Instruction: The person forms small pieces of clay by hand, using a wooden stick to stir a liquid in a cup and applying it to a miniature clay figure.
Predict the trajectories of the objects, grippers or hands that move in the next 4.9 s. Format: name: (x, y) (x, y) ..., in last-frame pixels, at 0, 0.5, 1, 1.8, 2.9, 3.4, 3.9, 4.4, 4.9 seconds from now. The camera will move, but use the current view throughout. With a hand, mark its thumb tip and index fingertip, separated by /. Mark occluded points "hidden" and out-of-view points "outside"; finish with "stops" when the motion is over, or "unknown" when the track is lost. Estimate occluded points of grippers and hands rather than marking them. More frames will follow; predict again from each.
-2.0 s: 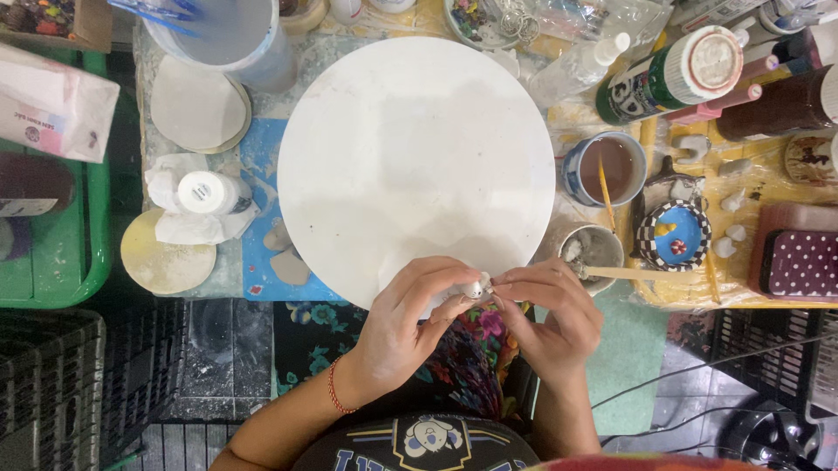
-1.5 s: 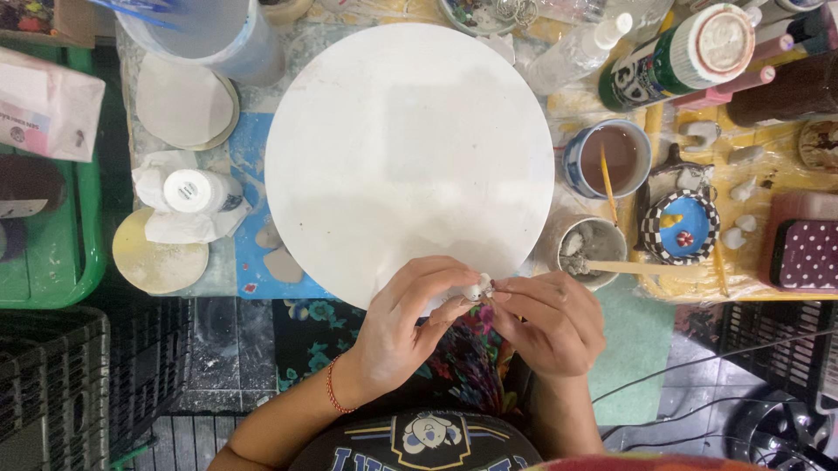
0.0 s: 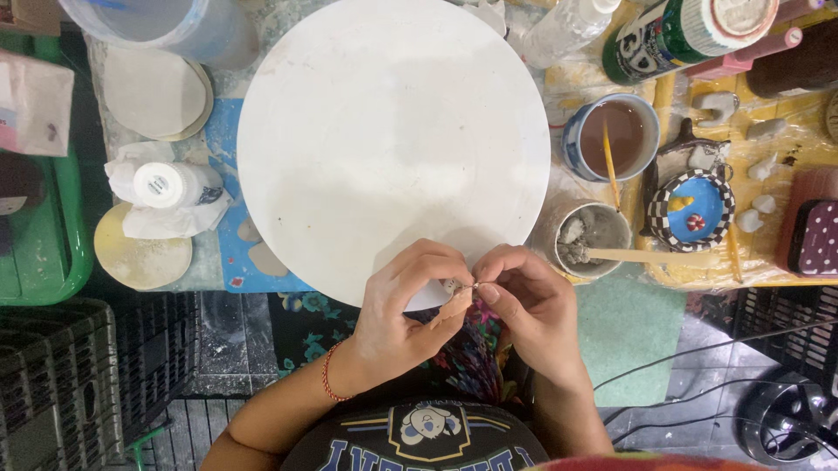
miniature white clay figure: (454, 287) (458, 284) (461, 286) (512, 284) (519, 287) (520, 288) (521, 290) (519, 296) (517, 297)
left hand: (469, 297)/(464, 277) (476, 298)/(467, 277) (476, 302)/(470, 278) (510, 303)/(516, 273) (517, 300)/(521, 262) (516, 304)/(521, 270) (517, 305)/(524, 275) (514, 309)/(518, 273) (513, 313)/(515, 278)
right hand: (484, 289)/(486, 278) (489, 287)/(491, 277) (500, 281)/(499, 276) (598, 271)/(608, 265) (523, 298)/(548, 295) (525, 305)/(547, 296) (525, 302)/(549, 293) (530, 301)/(553, 301) (526, 299)/(551, 305)

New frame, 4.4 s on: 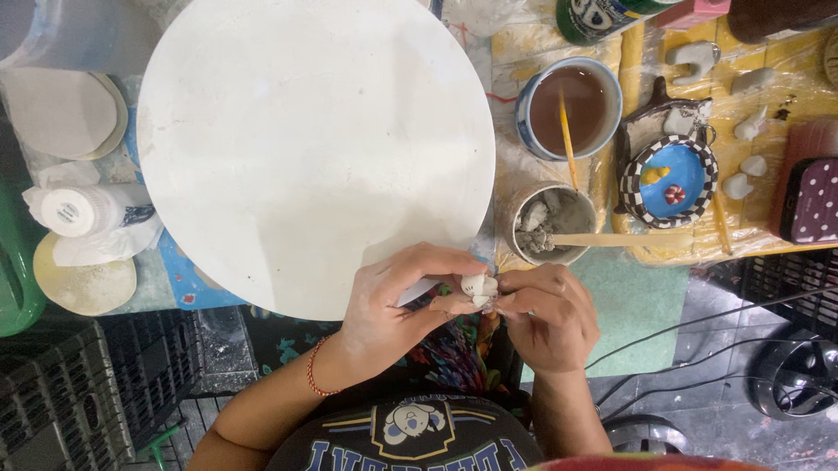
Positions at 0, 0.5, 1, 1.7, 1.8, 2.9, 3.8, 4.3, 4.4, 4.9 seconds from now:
thin metal pin: hidden hidden hidden hidden hidden (496, 312) (499, 297) (491, 287) (488, 292) (495, 299)
left hand: (473, 305)/(473, 266) (472, 309)/(472, 271) (467, 313)/(471, 272) (475, 323)/(481, 286) (474, 324)/(480, 286) (474, 325)/(474, 285) (474, 315)/(483, 272) (464, 308)/(465, 276) (463, 306)/(454, 280) (463, 310)/(448, 293)
right hand: (494, 292)/(517, 293) (489, 291)/(515, 297) (487, 297)/(513, 299) (505, 305)/(523, 295) (504, 303)/(523, 297) (488, 302)/(505, 294) (501, 296)/(508, 291) (488, 309)/(506, 275) (485, 305)/(502, 278) (474, 303)/(498, 305)

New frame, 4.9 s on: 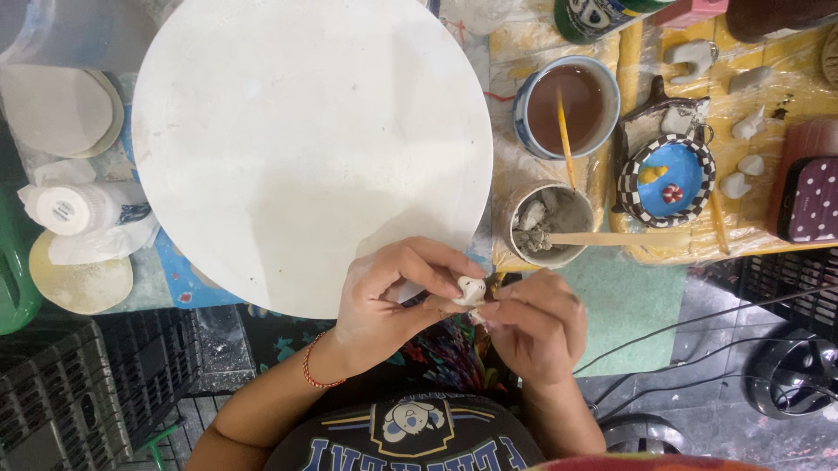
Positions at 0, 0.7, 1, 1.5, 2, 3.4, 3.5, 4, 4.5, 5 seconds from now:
miniature white clay figure: (470, 292) (474, 299) (471, 298) (476, 297) (475, 295) (440, 270) (422, 258) (307, 216) hidden hidden
left hand: (463, 308)/(447, 291) (474, 321)/(472, 279) (475, 318)/(471, 277) (472, 310)/(480, 275) (470, 304)/(479, 283) (446, 296)/(453, 257) (427, 286)/(434, 248) (314, 257)/(331, 195) unknown
right hand: (473, 302)/(498, 303) (505, 299)/(513, 296) (506, 294)/(518, 289) (485, 311)/(513, 264) (487, 304)/(499, 291) (558, 221)/(574, 216) (555, 157)/(572, 154) outside unknown

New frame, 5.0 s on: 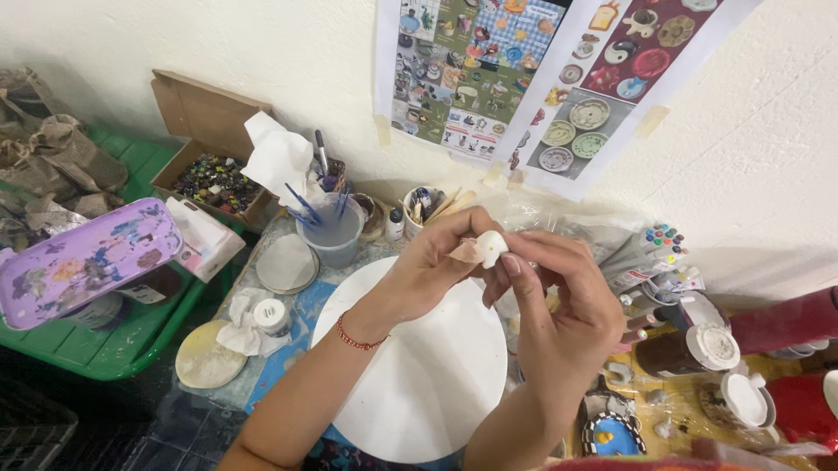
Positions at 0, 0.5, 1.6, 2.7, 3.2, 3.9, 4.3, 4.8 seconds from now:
miniature white clay figure: (490, 247) (519, 237) (550, 258) (629, 345) (586, 279) (564, 279) (561, 279) (567, 272)
thin metal pin: hidden hidden hidden hidden (604, 298) hidden hidden (585, 284)
left hand: (477, 246)/(492, 259) (505, 236)/(528, 255) (527, 257)/(561, 256) (609, 366)/(641, 335) (569, 312)/(579, 259) (545, 309)/(551, 261) (541, 304)/(553, 255) (550, 297)/(573, 252)
right hand: (509, 257)/(519, 238) (550, 241)/(545, 220) (587, 268)/(587, 261) (638, 398)/(647, 386) (616, 293)/(644, 272) (582, 288)/(617, 278) (586, 291)/(622, 278) (593, 286)/(620, 285)

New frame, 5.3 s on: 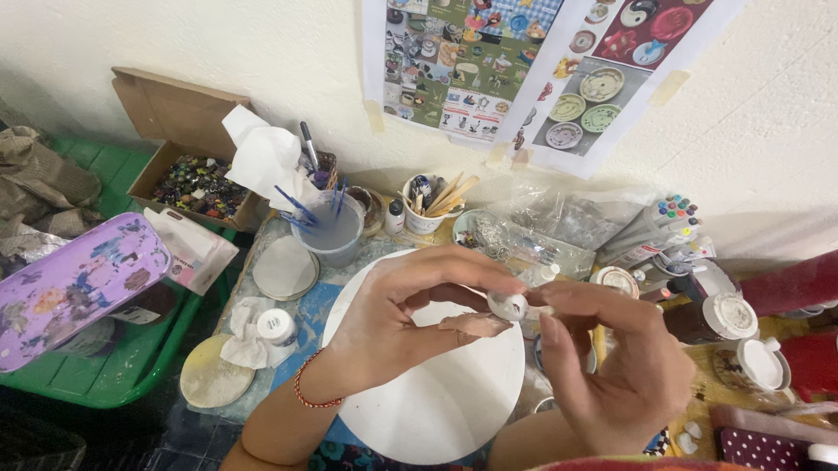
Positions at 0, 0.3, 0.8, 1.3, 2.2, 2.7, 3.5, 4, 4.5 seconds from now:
miniature white clay figure: (507, 305) (506, 301) (500, 295) (497, 295) (489, 290) (490, 292) (495, 294) (498, 289) (504, 292)
thin metal pin: (537, 310) hidden hidden hidden hidden hidden (515, 295) (510, 293) hidden
left hand: (491, 334)/(510, 286) (489, 325)/(509, 284) (481, 310)/(504, 277) (486, 314)/(503, 278) (477, 318)/(489, 269) (477, 320)/(490, 271) (481, 321)/(496, 277) (490, 319)/(503, 270) (480, 318)/(501, 268)
right hand: (552, 311)/(575, 294) (512, 314)/(551, 283) (512, 302)/(546, 291) (512, 297)/(540, 290) (492, 304)/(530, 276) (508, 295)/(533, 279) (515, 291)/(540, 281) (515, 289)/(534, 282) (535, 293)/(548, 286)

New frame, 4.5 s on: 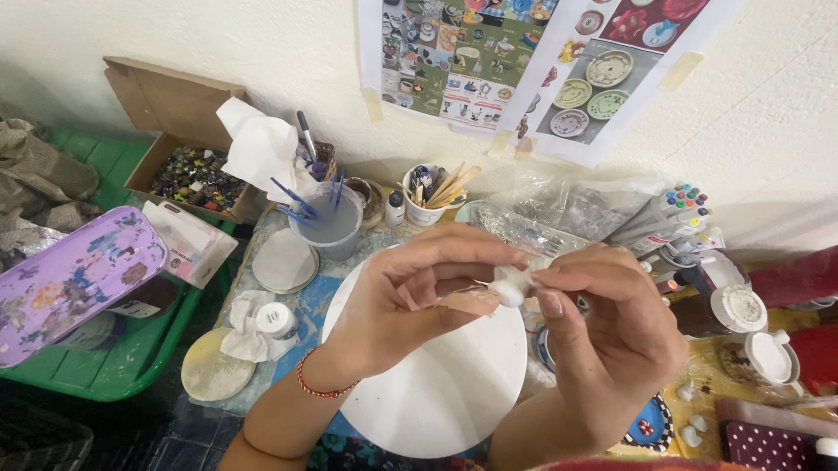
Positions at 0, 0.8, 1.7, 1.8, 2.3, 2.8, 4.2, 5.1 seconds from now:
miniature white clay figure: (509, 285) (501, 277) (500, 270) (500, 270) (503, 268) (499, 259) (499, 265) (506, 271)
left hand: (483, 312)/(506, 261) (478, 297)/(491, 257) (479, 293)/(490, 257) (479, 293)/(487, 259) (482, 298)/(488, 258) (487, 292)/(491, 259) (472, 289)/(484, 242) (473, 294)/(490, 243)
right hand: (541, 286)/(555, 279) (517, 286)/(548, 282) (509, 282)/(545, 271) (511, 280)/(546, 270) (512, 277)/(546, 267) (514, 267)/(541, 261) (507, 286)/(547, 275) (515, 295)/(557, 277)

